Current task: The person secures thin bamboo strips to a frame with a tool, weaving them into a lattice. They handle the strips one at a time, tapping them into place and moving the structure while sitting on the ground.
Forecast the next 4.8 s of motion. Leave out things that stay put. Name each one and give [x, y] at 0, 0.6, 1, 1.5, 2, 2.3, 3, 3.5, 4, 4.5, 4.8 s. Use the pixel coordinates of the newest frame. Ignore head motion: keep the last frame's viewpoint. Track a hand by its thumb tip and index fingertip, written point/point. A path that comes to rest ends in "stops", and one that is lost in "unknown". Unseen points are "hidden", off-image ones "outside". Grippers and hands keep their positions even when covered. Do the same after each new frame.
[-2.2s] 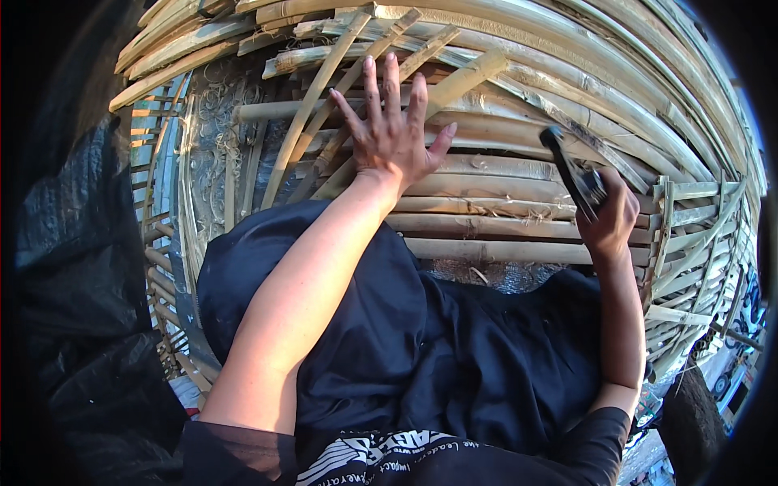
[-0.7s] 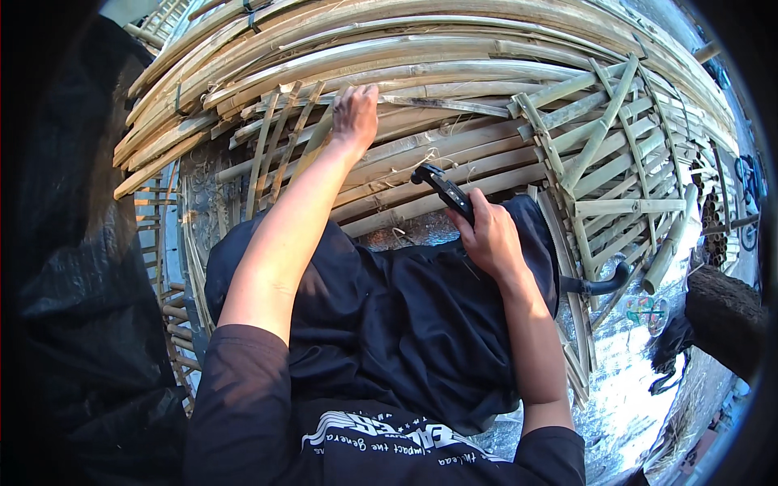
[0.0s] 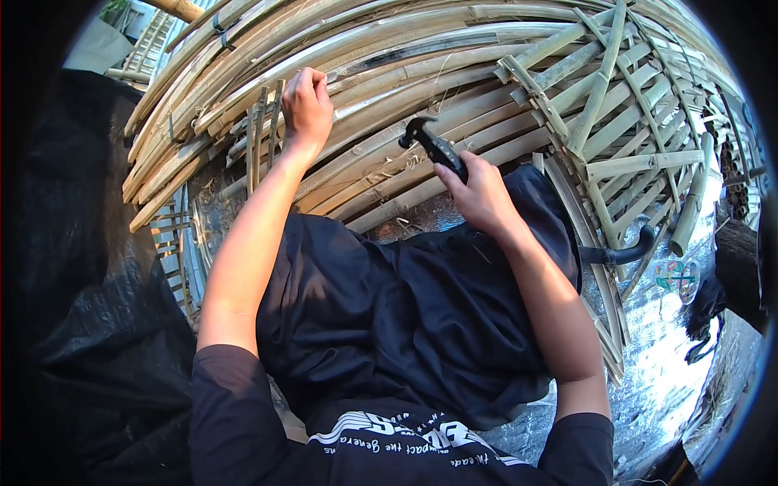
black multi-tool hammer: [438, 148] [367, 69] [326, 60] [316, 60] [333, 69] [366, 88] [416, 196] [418, 184] [383, 138] [457, 203] [396, 141]
bamboo strip with four attached slats: [289, 100] [275, 93] [253, 94] [251, 95] [257, 95] [275, 94] [323, 96] [330, 107] [349, 103] stops
left hand: [322, 77]/[319, 77] [281, 77]/[279, 73] [257, 90]/[252, 68] [255, 92]/[248, 76] [265, 91]/[258, 74] [289, 90]/[287, 74] [361, 102]/[369, 89] [333, 120]/[290, 97] [332, 128]/[279, 120] stops
right hand: [436, 166]/[453, 173] [350, 83]/[361, 102] [310, 86]/[317, 93] [300, 91]/[308, 94] [319, 97]/[323, 100] [356, 112]/[360, 125] [419, 214]/[428, 210] [424, 192]/[428, 211] [385, 135]/[388, 147] [460, 229]/[467, 188] [403, 137]/[406, 148]

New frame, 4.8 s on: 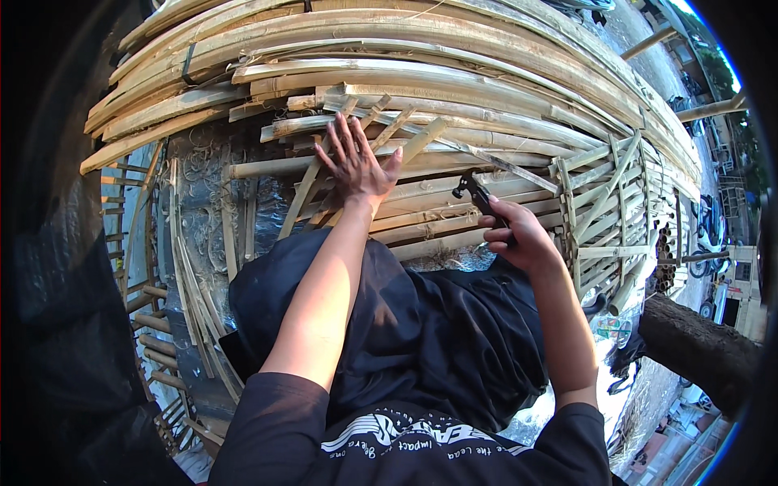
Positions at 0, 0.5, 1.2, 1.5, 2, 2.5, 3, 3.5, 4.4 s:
black multi-tool hammer: [479, 198] [466, 174] [475, 163] [477, 167] [496, 179] [519, 194] [559, 160] outside [436, 311]
bamboo strip with four attached slats: [427, 135] [427, 135] [426, 136] [428, 136] [438, 135] [454, 127] [442, 50] outside [333, 276]
right hand: [489, 199]/[484, 207] [474, 169]/[472, 178] [482, 153]/[475, 165] [483, 158]/[479, 168] [505, 175]/[503, 182] [531, 195]/[529, 203] [575, 175]/[550, 164] outside/[394, 23] [428, 345]/[419, 298]

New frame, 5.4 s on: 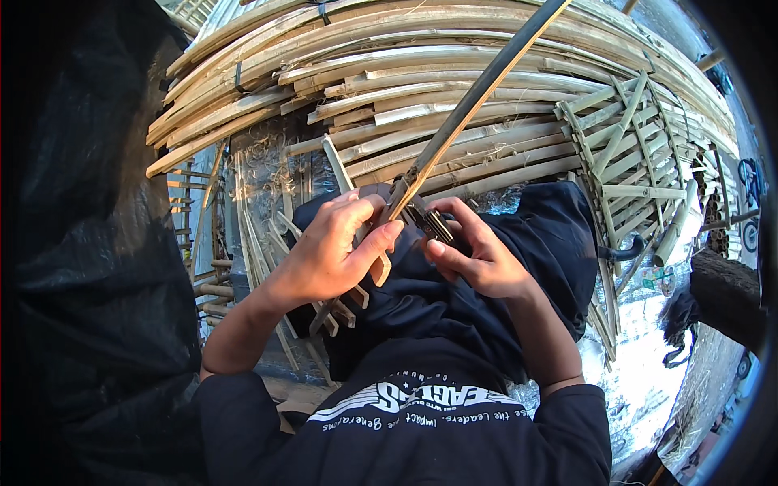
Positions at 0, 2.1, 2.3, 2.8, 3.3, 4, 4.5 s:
black multi-tool hammer: [430, 224] [452, 262] [470, 240] [461, 262] [478, 252] [487, 244] [480, 258]
bamboo strip with four attached slats: [383, 225] [375, 266] [380, 248] [387, 250] [400, 253] [401, 250] [411, 245]
left hand: [396, 229]/[381, 231] [419, 278]/[381, 292] [425, 258]/[385, 278] [425, 257]/[397, 278] [441, 255]/[417, 271] [446, 248]/[421, 271] [452, 239]/[430, 259]
right hand: [426, 247]/[423, 217] [447, 268]/[432, 234] [451, 250]/[447, 211] [450, 287]/[432, 260] [464, 274]/[450, 236] [475, 260]/[467, 231] [464, 293]/[461, 273]

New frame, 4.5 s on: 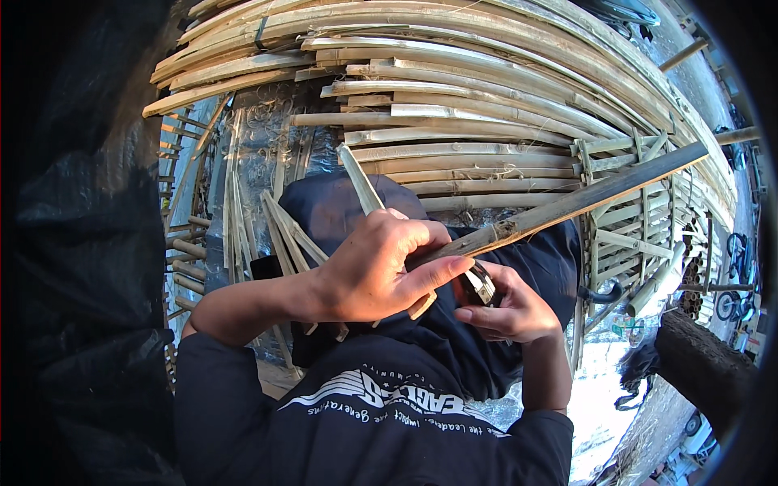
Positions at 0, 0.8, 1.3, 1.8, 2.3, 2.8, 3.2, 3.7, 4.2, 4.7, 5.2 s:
black multi-tool hammer: [478, 282] [493, 260] [486, 275] [481, 283] [473, 291] [476, 286] [505, 268] [508, 272] [512, 270] [523, 279] [537, 276]
bamboo strip with four attached slats: [419, 260] [422, 255] [428, 252] [433, 261] [422, 267] [425, 264] [429, 262] [433, 263] [345, 177] [390, 184] [427, 196]
left hand: [465, 265]/[434, 278] [462, 263]/[438, 263] [464, 261]/[440, 258] [463, 267]/[441, 267] [462, 271]/[440, 270] [465, 273]/[443, 272] [468, 271]/[444, 276] [474, 274]/[448, 279] [354, 114]/[350, 163] [410, 145]/[401, 179] [472, 173]/[444, 190]
right hand: [456, 314]/[456, 292] [477, 272]/[485, 247] [470, 290]/[478, 270] [463, 306]/[461, 281] [452, 310]/[456, 282] [461, 298]/[464, 272] [491, 263]/[505, 242] [499, 269]/[513, 246] [487, 290]/[500, 284] [499, 294]/[507, 289] [520, 286]/[522, 282]

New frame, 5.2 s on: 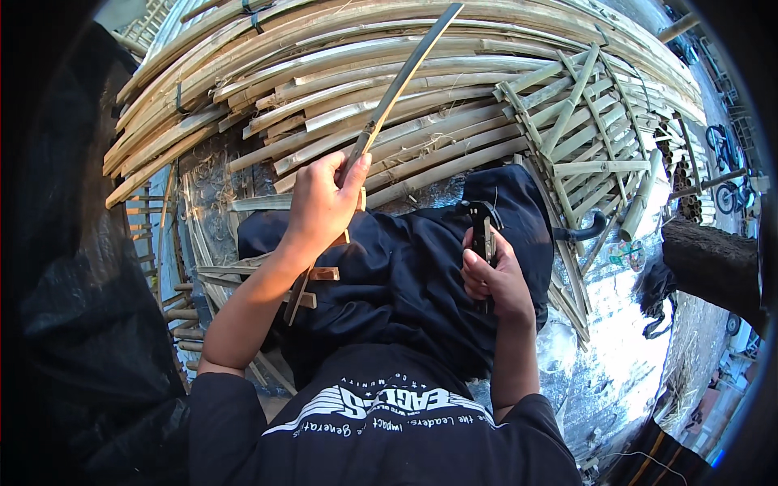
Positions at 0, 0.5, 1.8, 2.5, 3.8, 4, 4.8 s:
black multi-tool hammer: [483, 236] [484, 226] [465, 219] [446, 226] [443, 228] stops
bamboo strip with four attached slats: [338, 197] [353, 198] [371, 213] [373, 220] stops
left hand: [371, 158]/[355, 185] [383, 165]/[366, 187] [401, 198]/[384, 199] [398, 204]/[384, 204] [398, 210]/[386, 208] stops
right hand: [466, 252]/[470, 246] [467, 243]/[471, 237] [454, 223]/[455, 221] [428, 236]/[434, 228] [423, 240]/[431, 230] stops

